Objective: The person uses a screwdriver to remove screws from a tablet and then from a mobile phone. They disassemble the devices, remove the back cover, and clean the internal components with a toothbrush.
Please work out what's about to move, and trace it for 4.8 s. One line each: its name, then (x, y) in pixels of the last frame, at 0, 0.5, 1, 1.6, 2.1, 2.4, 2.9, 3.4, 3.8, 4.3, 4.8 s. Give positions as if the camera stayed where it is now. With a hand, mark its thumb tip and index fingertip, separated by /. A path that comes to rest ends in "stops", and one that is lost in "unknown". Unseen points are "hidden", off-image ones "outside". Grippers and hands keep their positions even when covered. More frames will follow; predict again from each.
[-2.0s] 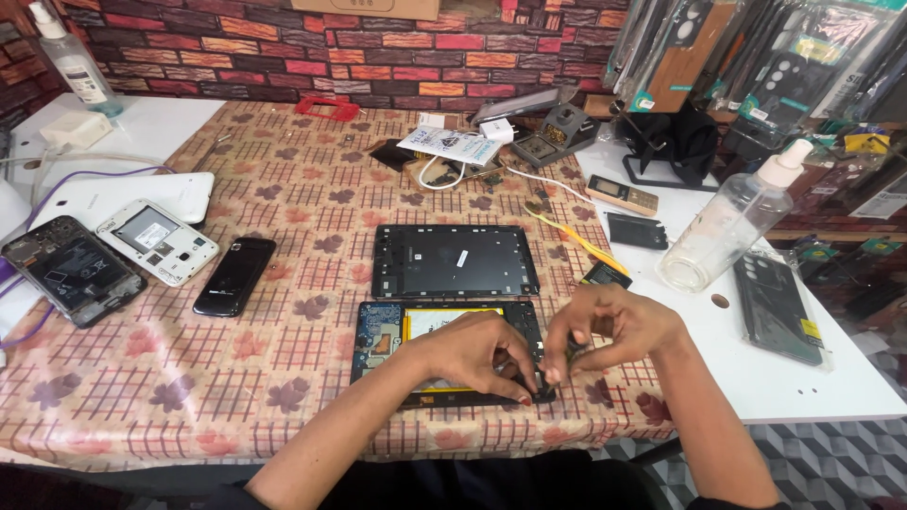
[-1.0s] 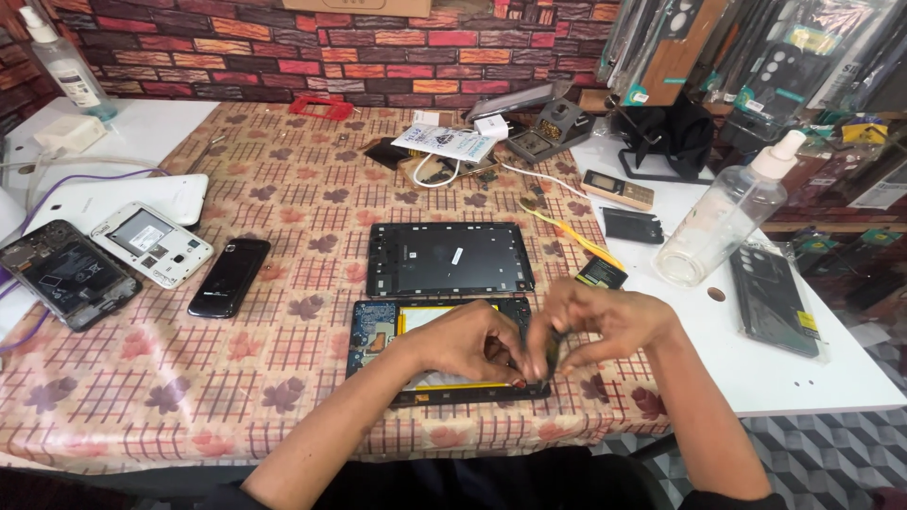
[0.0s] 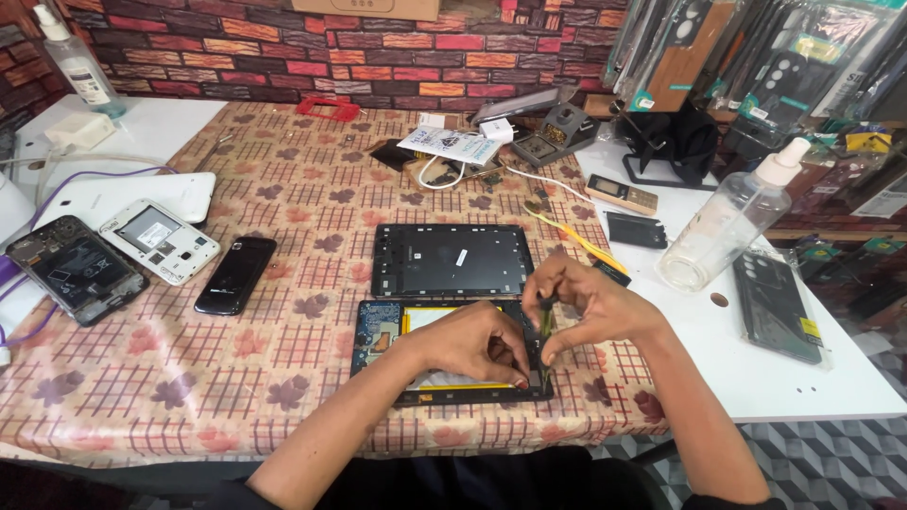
black and green screwdriver: (546, 333) (558, 344) (550, 335) (543, 236) (479, 226) (485, 227) (484, 230) (534, 262) (540, 283) (542, 276) (535, 281)
left hand: (519, 388)/(522, 377) (520, 388)/(521, 375) (519, 390)/(523, 378) (455, 246)/(459, 240) (416, 221)/(422, 213) (419, 224)/(427, 216) (430, 228)/(438, 222) (505, 326)/(503, 304) (503, 372)/(521, 340) (497, 345)/(520, 336) (496, 348)/(518, 343)
right hand: (550, 352)/(554, 298) (565, 365)/(564, 321) (550, 368)/(560, 303) (543, 247)/(570, 194) (477, 224)/(506, 189) (483, 224)/(512, 192) (483, 224)/(509, 193) (528, 257)/(540, 206) (535, 299)/(541, 240) (532, 288)/(541, 232) (529, 293)/(535, 238)

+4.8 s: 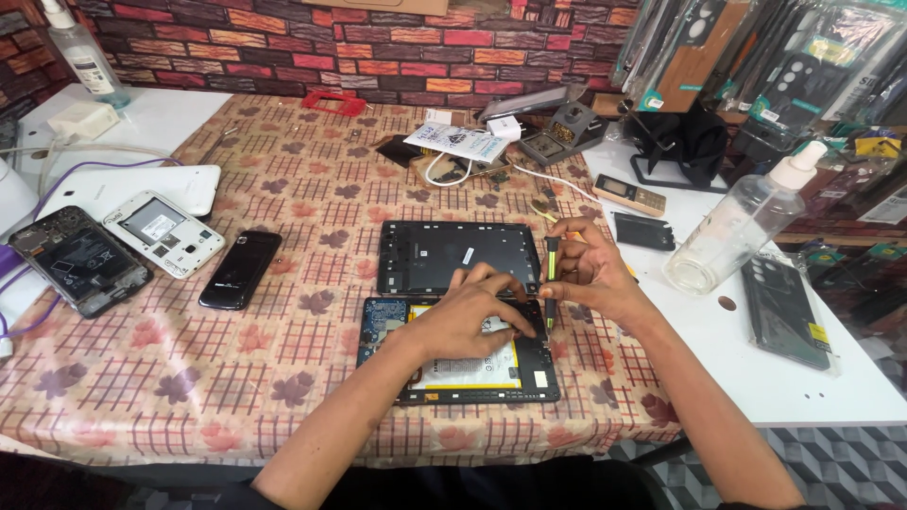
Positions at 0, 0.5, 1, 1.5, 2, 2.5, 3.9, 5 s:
black and green screwdriver: (550, 279) (547, 283) (553, 276) (554, 276) (560, 283) (556, 286) (562, 304) (572, 289)
left hand: (509, 346)/(531, 341) (524, 367)/(534, 346) (525, 358)/(529, 347) (524, 365)/(532, 346) (520, 357)/(538, 344) (520, 357)/(538, 343) (520, 356)/(537, 340) (383, 244)/(369, 244)
right hand: (543, 291)/(551, 235) (543, 288)/(556, 231) (546, 285)/(569, 229) (547, 287)/(571, 228) (557, 303)/(565, 248) (552, 305)/(561, 253) (570, 317)/(574, 278) (563, 302)/(587, 253)

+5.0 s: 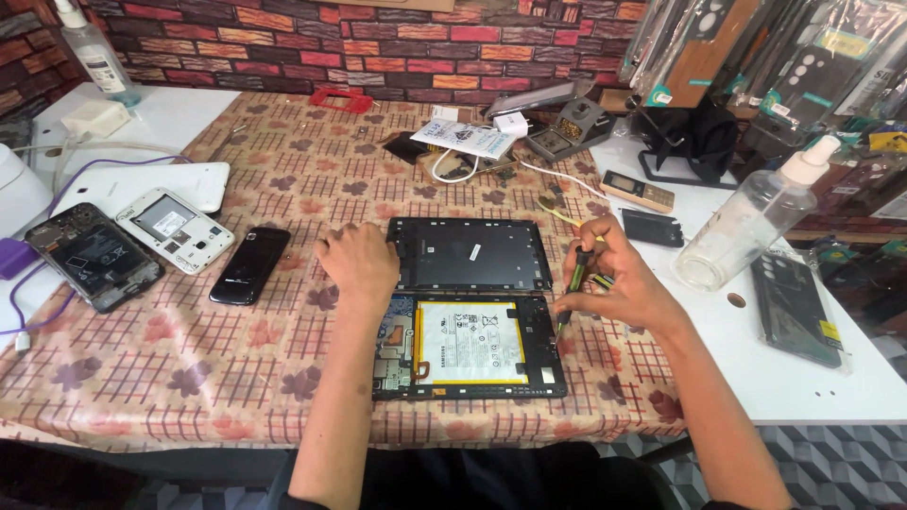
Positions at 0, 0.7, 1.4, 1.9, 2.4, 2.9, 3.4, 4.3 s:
black and green screwdriver: (572, 288) (567, 284) (566, 290) (576, 293) (557, 292) (548, 248) (550, 248) (537, 248)
tablet back cover: (469, 254) (477, 236) (470, 249) (461, 252) stops
left hand: (383, 243)/(369, 242) (396, 209)/(388, 207) (393, 259)/(389, 243) (506, 305)/(510, 287) (490, 294)/(499, 289) (486, 293)/(504, 278) (484, 293)/(503, 282) (493, 295)/(503, 291)
right hand: (563, 301)/(587, 251) (566, 299)/(573, 246) (566, 311)/(577, 257) (568, 317)/(589, 265) (563, 309)/(567, 257) (540, 264)/(569, 217) (543, 263)/(571, 216) (536, 256)/(547, 216)

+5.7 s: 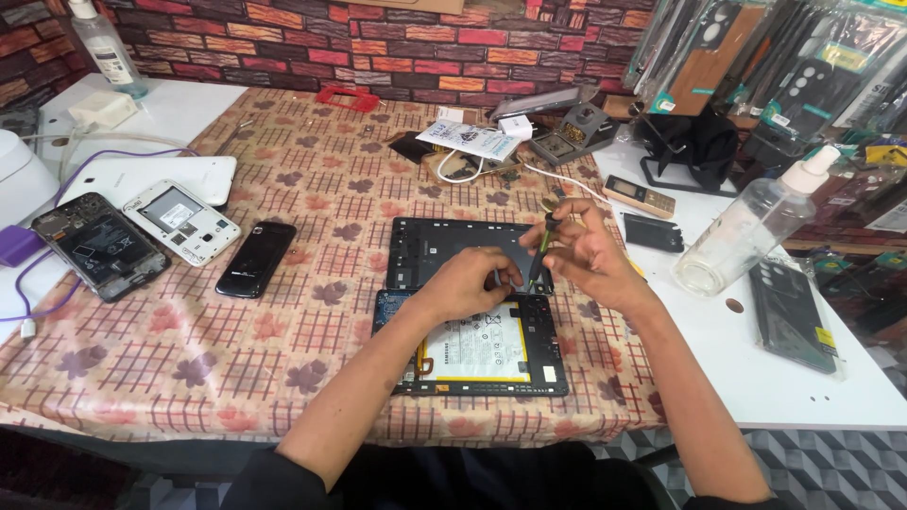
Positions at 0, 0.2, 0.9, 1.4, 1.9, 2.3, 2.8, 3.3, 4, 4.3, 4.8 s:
black and green screwdriver: (543, 248) (551, 245) (612, 202) (560, 253) (551, 243) (574, 234) (602, 252) (616, 348) (566, 333) (552, 330) (535, 303)
tablet body with yellow-edged battery: (466, 344) (466, 344) (467, 346) (444, 391) (466, 358) (468, 342) (435, 360) (435, 360) (442, 403) (448, 380) (455, 354)
tablet back cover: (468, 249) (468, 249) (468, 249) (471, 253) (472, 257) (488, 232) (486, 242) (483, 326) (477, 343) (472, 347) (471, 349)
left hand: (506, 294)/(516, 284) (507, 296)/(518, 286) (536, 428)/(518, 339) (490, 433)/(497, 398) (549, 430)/(516, 358) (523, 366)/(518, 338) (408, 270)/(350, 181) (394, 371)/(417, 329) (396, 416)/(416, 354) (449, 427)/(438, 348) (454, 398)/(467, 294)
right hand: (547, 260)/(557, 219) (539, 259)/(567, 215) (605, 199)/(615, 180) (528, 271)/(555, 244) (550, 255)/(556, 235) (569, 252)/(592, 197) (575, 276)/(576, 259) (608, 376)/(558, 329) (567, 409)/(537, 286) (571, 415)/(522, 293) (555, 379)/(538, 296)

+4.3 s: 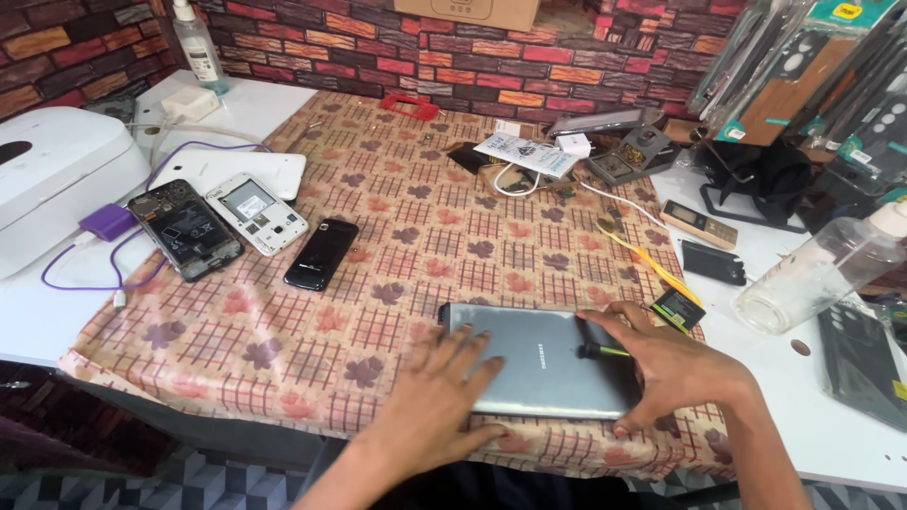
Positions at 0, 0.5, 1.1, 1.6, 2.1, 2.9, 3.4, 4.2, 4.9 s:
black and green screwdriver: (612, 351) (594, 322) (595, 288) (582, 286) (583, 284) (584, 287) (596, 284) (573, 391) (532, 398)
tablet body with yellow-edged battery: (538, 391) (534, 365) (496, 325) (312, 165) (218, 169) (233, 180) stops
tablet back cover: (540, 360) (535, 362) (496, 316) (314, 156) (220, 159) (254, 165) stops
small glossy black phone: (320, 254) (320, 254) (320, 254) (320, 254) (320, 254) (334, 252) (392, 247) (506, 314) (499, 312)
left hand: (505, 437)/(497, 357) (509, 409)/(524, 306) (493, 316)/(486, 273) (302, 168)/(291, 145) (240, 166)/(175, 175) (359, 241)/(347, 201) (415, 235)/(378, 212) (532, 285)/(519, 272) (525, 279)/(519, 277)
right hand: (629, 441)/(581, 311) (613, 402)/(596, 316) (569, 306)/(573, 284) (586, 299)/(575, 274) (589, 301)/(575, 273) (588, 302)/(576, 273) (589, 297)/(584, 264) (559, 392)/(565, 375) (551, 431)/(537, 410)

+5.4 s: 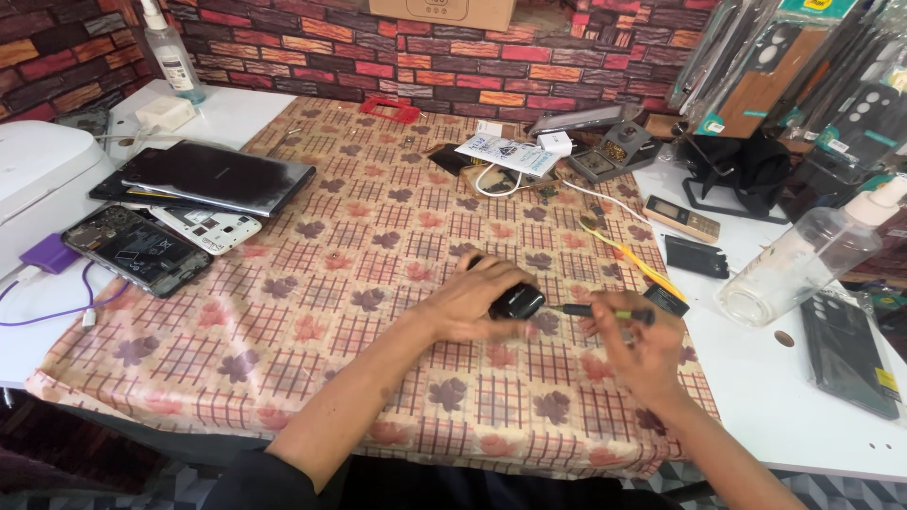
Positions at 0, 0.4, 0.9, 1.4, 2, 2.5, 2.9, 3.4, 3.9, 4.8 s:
black and green screwdriver: (602, 312) (594, 307) (595, 323) (587, 334) (584, 334) (587, 339) (584, 334) (584, 338) (567, 344) (570, 337)
left hand: (527, 338)/(529, 290) (512, 353)/(520, 300) (514, 352)/(520, 304) (509, 357)/(516, 307) (509, 376)/(521, 310) (510, 378)/(520, 311) (510, 378)/(520, 311) (510, 377)/(521, 310) (514, 378)/(519, 307) (541, 345)/(541, 297)
right hand: (597, 305)/(591, 301) (604, 300)/(589, 298) (597, 319)/(585, 314) (587, 342)/(571, 327) (595, 345)/(571, 331) (594, 349)/(572, 335) (589, 344)/(571, 337) (591, 348)/(570, 340) (562, 355)/(545, 334) (569, 342)/(561, 328)

